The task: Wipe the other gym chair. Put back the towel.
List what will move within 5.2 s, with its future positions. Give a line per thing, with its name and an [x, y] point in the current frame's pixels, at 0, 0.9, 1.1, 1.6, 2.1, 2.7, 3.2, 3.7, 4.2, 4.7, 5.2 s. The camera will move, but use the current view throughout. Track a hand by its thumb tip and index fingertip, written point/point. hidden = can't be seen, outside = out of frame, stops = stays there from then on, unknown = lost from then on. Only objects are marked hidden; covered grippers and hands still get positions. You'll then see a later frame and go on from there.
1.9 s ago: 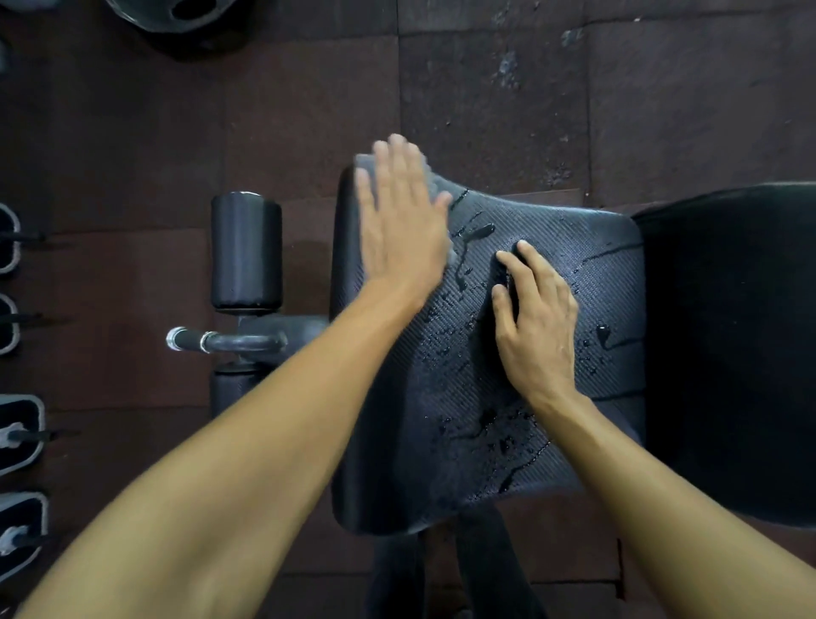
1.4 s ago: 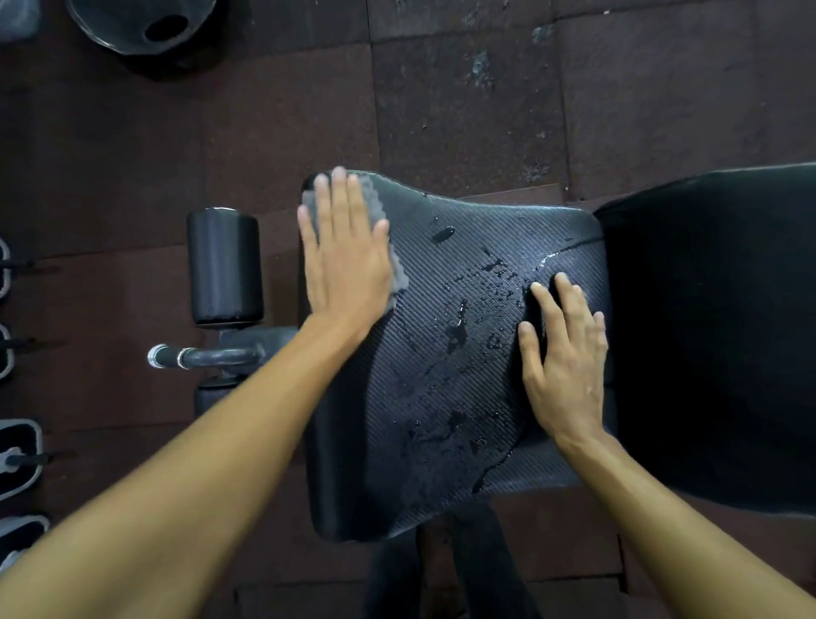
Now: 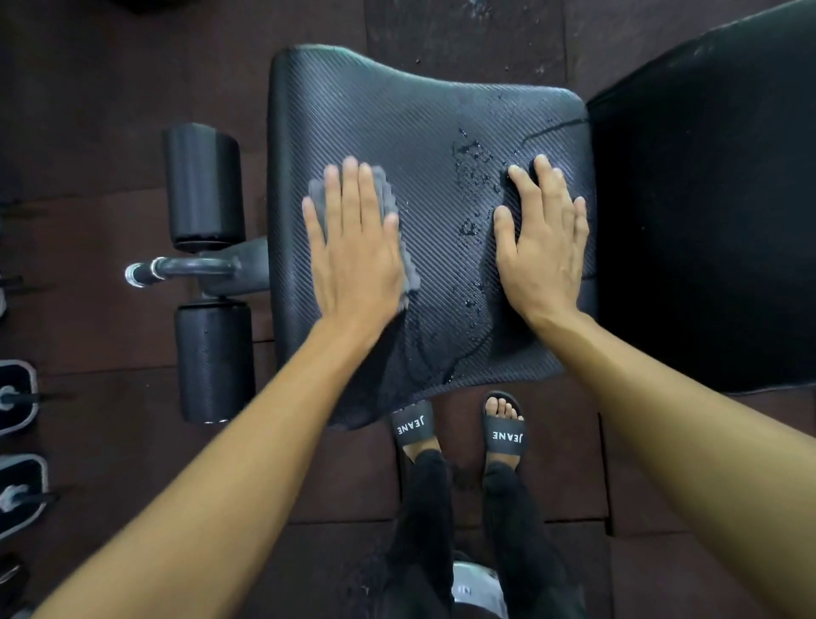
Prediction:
gray folded towel: [363, 239] [410, 283] [505, 304] [520, 306] [571, 287] [573, 145] [483, 148] [553, 257] [564, 278] outside hidden
left hand: [384, 213]/[352, 168] [434, 268]/[402, 224] [542, 308]/[520, 259] [386, 215]/[368, 173] [372, 213]/[366, 170] [370, 213]/[358, 164] [370, 215]/[358, 165] [370, 216]/[358, 168] [369, 217]/[359, 177] outside unknown
right hand: [507, 212]/[521, 170] [514, 216]/[519, 173] [591, 240]/[583, 211] [453, 305]/[482, 250] [536, 292]/[570, 248] [551, 129]/[570, 89] [439, 148]/[439, 104] [511, 267]/[545, 220] [566, 251]/[574, 211] outside unknown

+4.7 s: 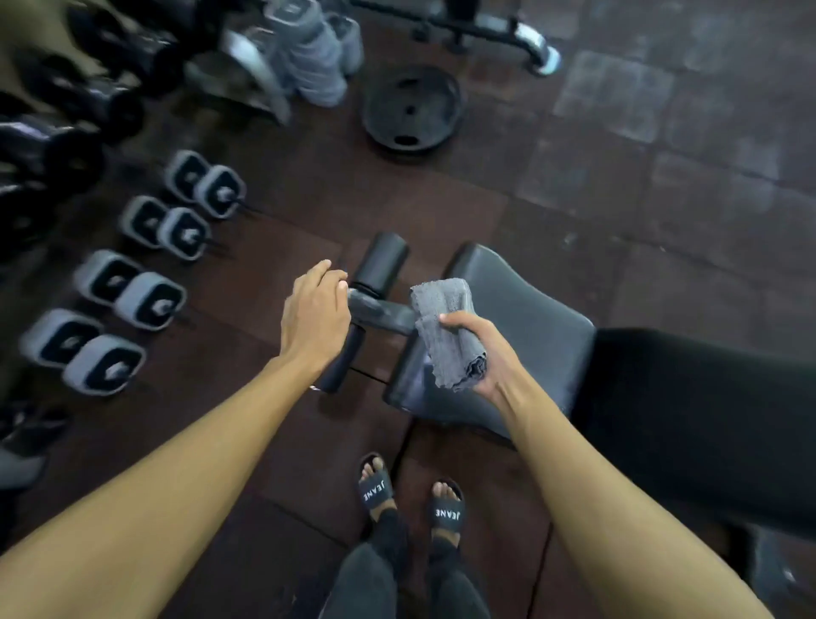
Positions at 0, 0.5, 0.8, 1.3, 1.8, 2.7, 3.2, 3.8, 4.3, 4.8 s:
gray folded towel: [449, 334] outside outside outside outside hidden hidden hidden hidden hidden
left hand: [339, 283]/[342, 275] outside outside outside unknown
right hand: [441, 319]/[429, 316] outside outside outside outside unknown

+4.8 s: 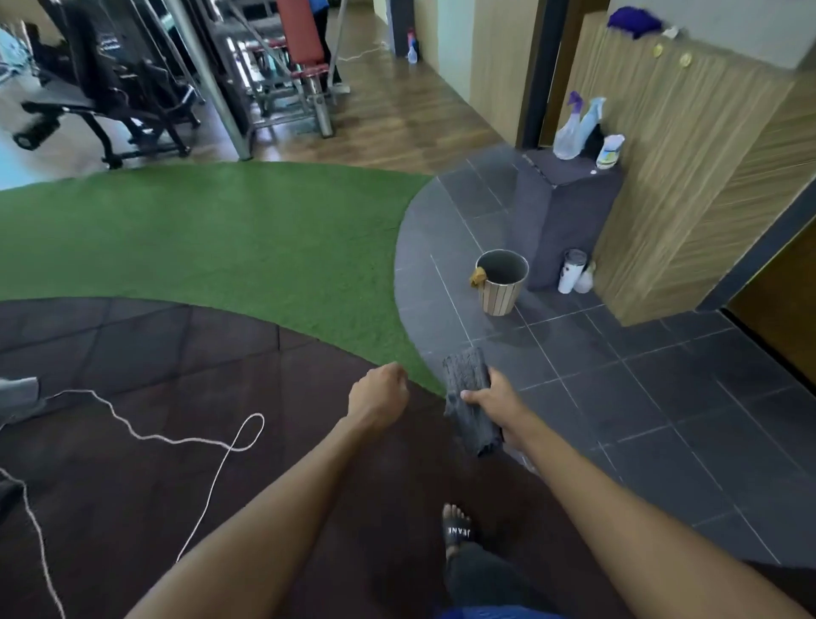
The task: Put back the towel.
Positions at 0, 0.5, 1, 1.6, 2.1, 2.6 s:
gray folded towel: [472, 402] [446, 245] [481, 174] [521, 156] [574, 159] [568, 170]
left hand: [396, 381]/[406, 380] [402, 215]/[410, 219] [455, 145]/[462, 152] [520, 133]/[528, 135] [548, 156]/[551, 147] [553, 163]/[552, 151]
right hand: [464, 399]/[465, 376] [441, 235]/[445, 224] [480, 169]/[489, 166] [520, 152]/[531, 157] [566, 158]/[577, 162] [561, 165]/[578, 166]

